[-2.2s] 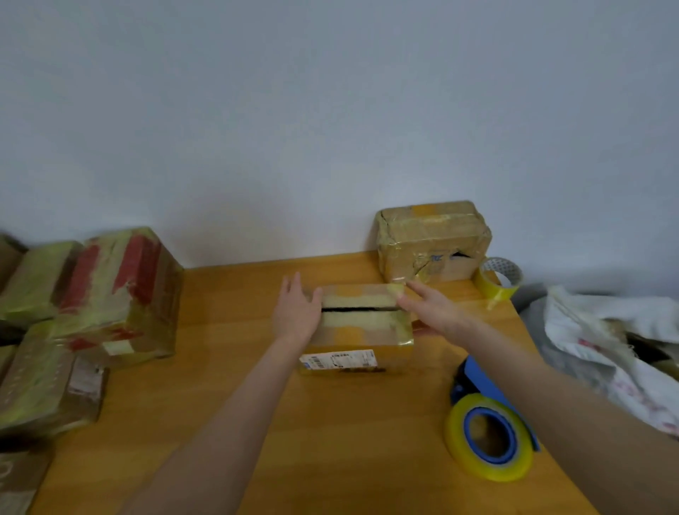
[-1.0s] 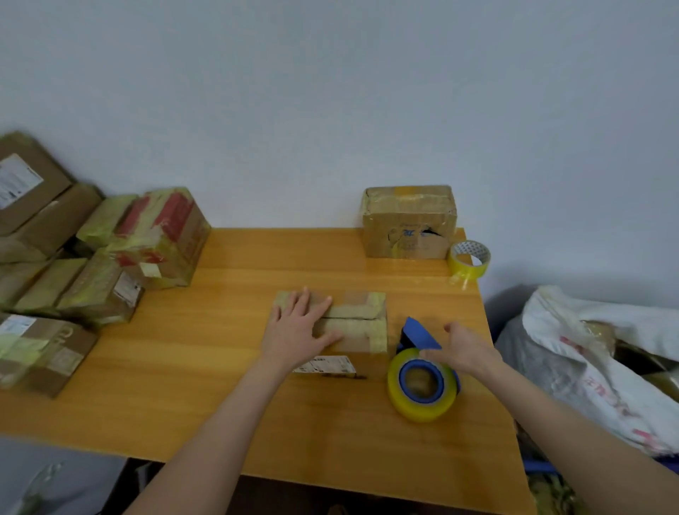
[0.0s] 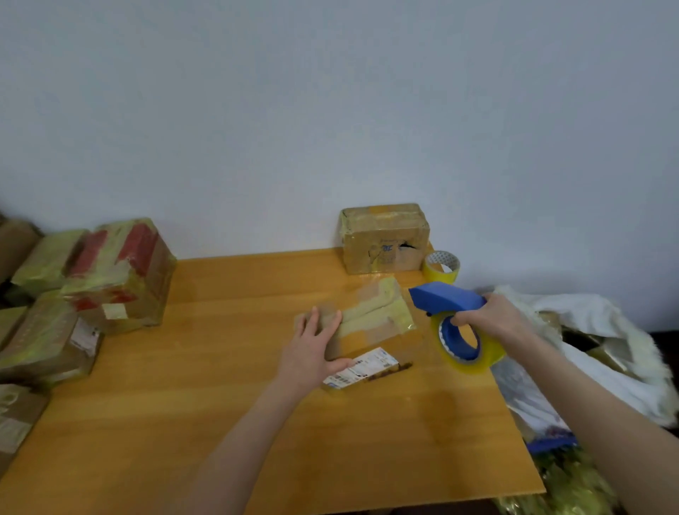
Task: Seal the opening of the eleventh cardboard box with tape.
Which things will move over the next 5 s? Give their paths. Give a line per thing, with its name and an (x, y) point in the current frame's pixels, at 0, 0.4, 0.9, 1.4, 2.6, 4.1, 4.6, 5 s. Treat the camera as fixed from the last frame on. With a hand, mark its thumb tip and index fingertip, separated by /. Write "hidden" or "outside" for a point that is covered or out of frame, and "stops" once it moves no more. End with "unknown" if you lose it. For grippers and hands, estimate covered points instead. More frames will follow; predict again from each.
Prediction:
small cardboard box with white label: (361, 331) (373, 336) (374, 355) (372, 364) stops
blue tape dispenser with yellow roll: (458, 325) (461, 317) (403, 293) (379, 306) (375, 300) (374, 309) stops
left hand: (354, 360)/(339, 308) (360, 362)/(351, 308) (363, 368)/(345, 313) (342, 372)/(335, 324) (327, 309)/(330, 309) (283, 317)/(286, 327) (285, 338)/(287, 346) (296, 332)/(286, 312)
right hand: (450, 322)/(468, 315) (467, 310)/(477, 315) (409, 290)/(412, 264) (386, 318)/(386, 286) (378, 314)/(375, 284) (368, 321)/(355, 275) (364, 325)/(356, 278) (361, 326)/(355, 280)

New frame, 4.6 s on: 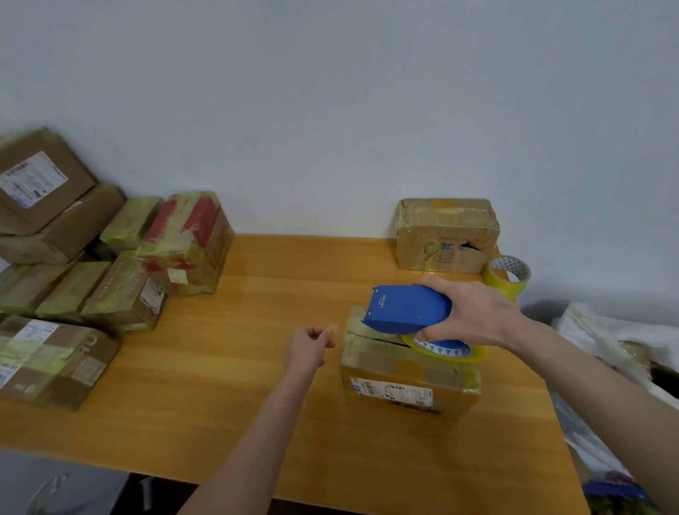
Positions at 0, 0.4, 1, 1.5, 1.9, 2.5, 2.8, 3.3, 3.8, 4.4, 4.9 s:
small cardboard box with white label: (408, 370) (408, 370) (410, 373) (407, 374) (388, 366) (391, 361) (387, 361) (371, 352) (368, 348) stops
blue tape dispenser with yellow roll: (424, 321) (421, 320) (416, 319) (447, 332) (424, 325) (449, 329) (442, 329) (447, 329) (465, 341) (487, 360) (481, 364)
left hand: (326, 328)/(327, 337) (337, 325)/(330, 303) (382, 373)/(370, 317) (380, 374)/(370, 319) (375, 369)/(367, 318) (373, 372)/(368, 313) (380, 370)/(370, 312) (361, 364)/(356, 308) (395, 375)/(384, 315) (385, 372)/(380, 315) (420, 380)/(408, 318)
right hand: (411, 333)/(408, 280) (407, 333)/(407, 281) (406, 330)/(401, 278) (437, 335)/(427, 290) (409, 329)/(406, 281) (435, 331)/(425, 289) (425, 327)/(421, 284) (438, 336)/(422, 293) (460, 349)/(440, 305) (494, 376)/(465, 328) (483, 380)/(468, 328)

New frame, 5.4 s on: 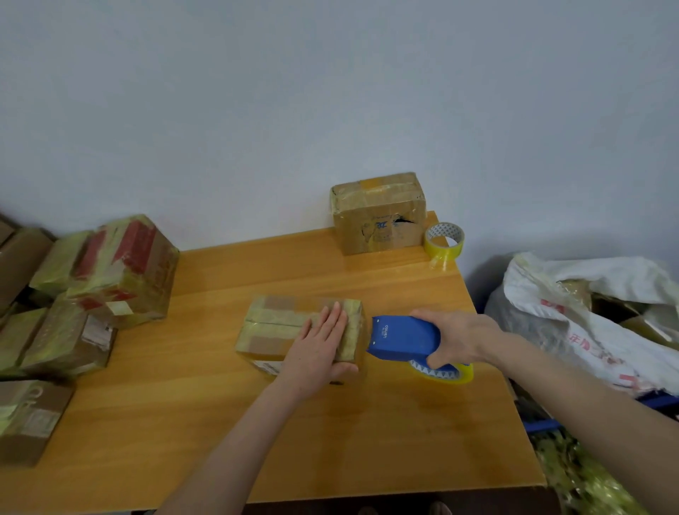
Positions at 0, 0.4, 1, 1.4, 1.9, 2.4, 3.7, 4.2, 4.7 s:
small cardboard box with white label: (300, 339) (300, 338) (307, 322) (312, 308) (334, 317) stops
blue tape dispenser with yellow roll: (420, 346) (415, 344) (410, 307) (397, 296) (405, 278) (382, 297) (432, 339) (411, 340) (416, 343)
left hand: (358, 363)/(342, 306) (355, 363)/(343, 308) (346, 349)/(342, 304) (341, 348)/(337, 301) (358, 314)/(356, 296) (343, 272)/(346, 286) (294, 338)/(299, 352) (289, 345)/(294, 355) (313, 336)/(316, 316)
right hand: (427, 360)/(406, 313) (416, 356)/(394, 319) (399, 313)/(405, 285) (397, 309)/(404, 285) (428, 299)/(409, 256) (411, 318)/(385, 273) (447, 354)/(421, 306) (422, 360)/(401, 316) (417, 366)/(404, 317)

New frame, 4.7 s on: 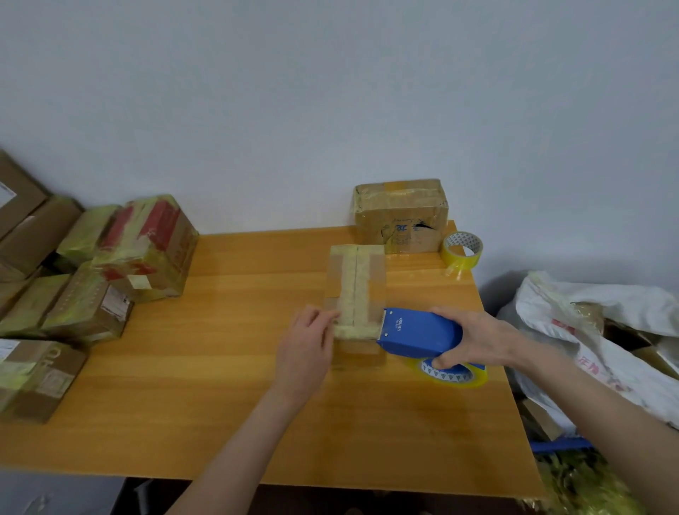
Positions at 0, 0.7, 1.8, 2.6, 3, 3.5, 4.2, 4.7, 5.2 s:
small cardboard box with white label: (355, 304) (360, 299) (364, 300) (353, 295) (351, 303) (352, 302) (353, 299) (326, 304) (329, 318)
blue tape dispenser with yellow roll: (433, 342) (460, 350) (440, 340) stops
left hand: (329, 326)/(334, 308) (363, 366)/(371, 313) (371, 367)/(377, 314) (344, 325)/(314, 310) (317, 329)/(311, 319) (334, 337)/(328, 331) (333, 339)/(324, 296) (321, 332)/(328, 293) (338, 333)/(296, 308)
right hand: (430, 366)/(420, 317) (463, 370)/(445, 323) (430, 323)/(441, 328) (359, 325)/(392, 298) (383, 321)/(397, 305) (378, 334)/(388, 309) (372, 338)/(370, 297) (356, 334)/(353, 321) (357, 317)/(371, 293)

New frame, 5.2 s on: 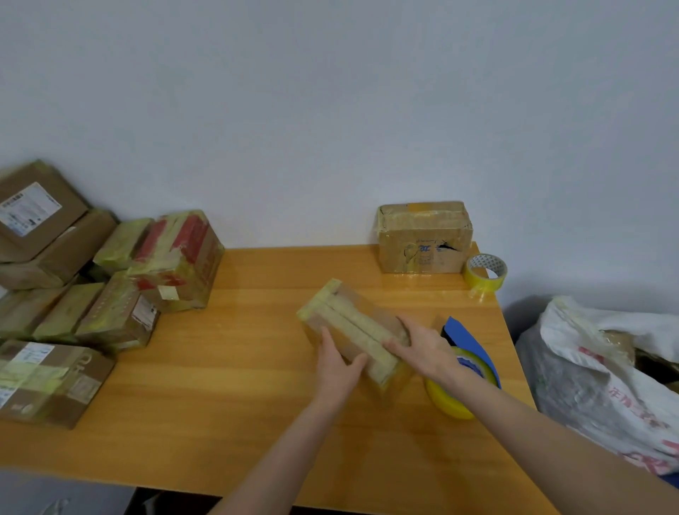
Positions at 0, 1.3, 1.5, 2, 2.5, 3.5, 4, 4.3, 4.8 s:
small cardboard box with white label: (355, 336) (383, 314) (381, 318) (379, 328) (379, 328) (379, 328) (385, 320) (386, 319) (389, 315)
blue tape dispenser with yellow roll: (465, 367) (455, 369) (466, 359) (462, 308) (427, 338) (456, 364) (463, 368) (483, 369) (469, 369)
left hand: (365, 351)/(322, 324) (386, 362)/(399, 321) (383, 362)/(398, 322) (384, 272)/(397, 299) (367, 320)/(368, 331) (329, 340)/(330, 352) (396, 359)/(400, 325) (401, 378)/(406, 334) (400, 379)/(407, 333)
right hand: (384, 336)/(397, 313) (448, 358)/(461, 362) (453, 356)/(467, 349) (482, 336)/(461, 287) (437, 361)/(419, 308) (468, 388)/(453, 340) (470, 393)/(452, 343) (493, 397)/(466, 336) (468, 384)/(438, 335)

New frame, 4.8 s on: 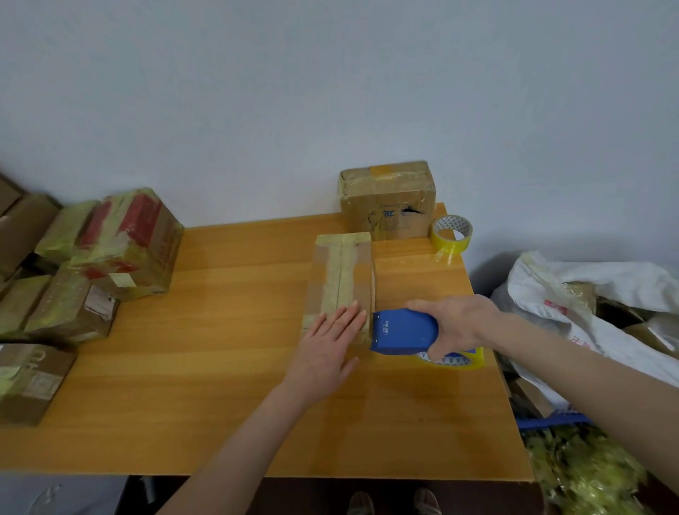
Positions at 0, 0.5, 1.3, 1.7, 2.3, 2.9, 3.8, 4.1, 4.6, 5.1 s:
small cardboard box with white label: (339, 289) (338, 293) (330, 289) (327, 294) (328, 294) (331, 285) (336, 283) (333, 282) (356, 257) (367, 274)
blue tape dispenser with yellow roll: (422, 337) (431, 323) (421, 333) stops
left hand: (359, 351)/(363, 304) (359, 350)/(363, 304) (328, 314)/(297, 297) (303, 323)/(297, 309) (318, 334)/(305, 327) (327, 334)/(306, 292) (339, 314)/(301, 286) (347, 317)/(305, 292) (315, 289)/(313, 270) (350, 293)/(332, 277)
right hand: (424, 350)/(397, 303) (415, 325)/(413, 299) (344, 314)/(377, 286) (360, 312)/(374, 297) (358, 327)/(366, 289) (349, 327)/(362, 298) (353, 314)/(365, 289) (353, 315)/(365, 302) (369, 293)/(384, 289) (379, 295)/(390, 293)

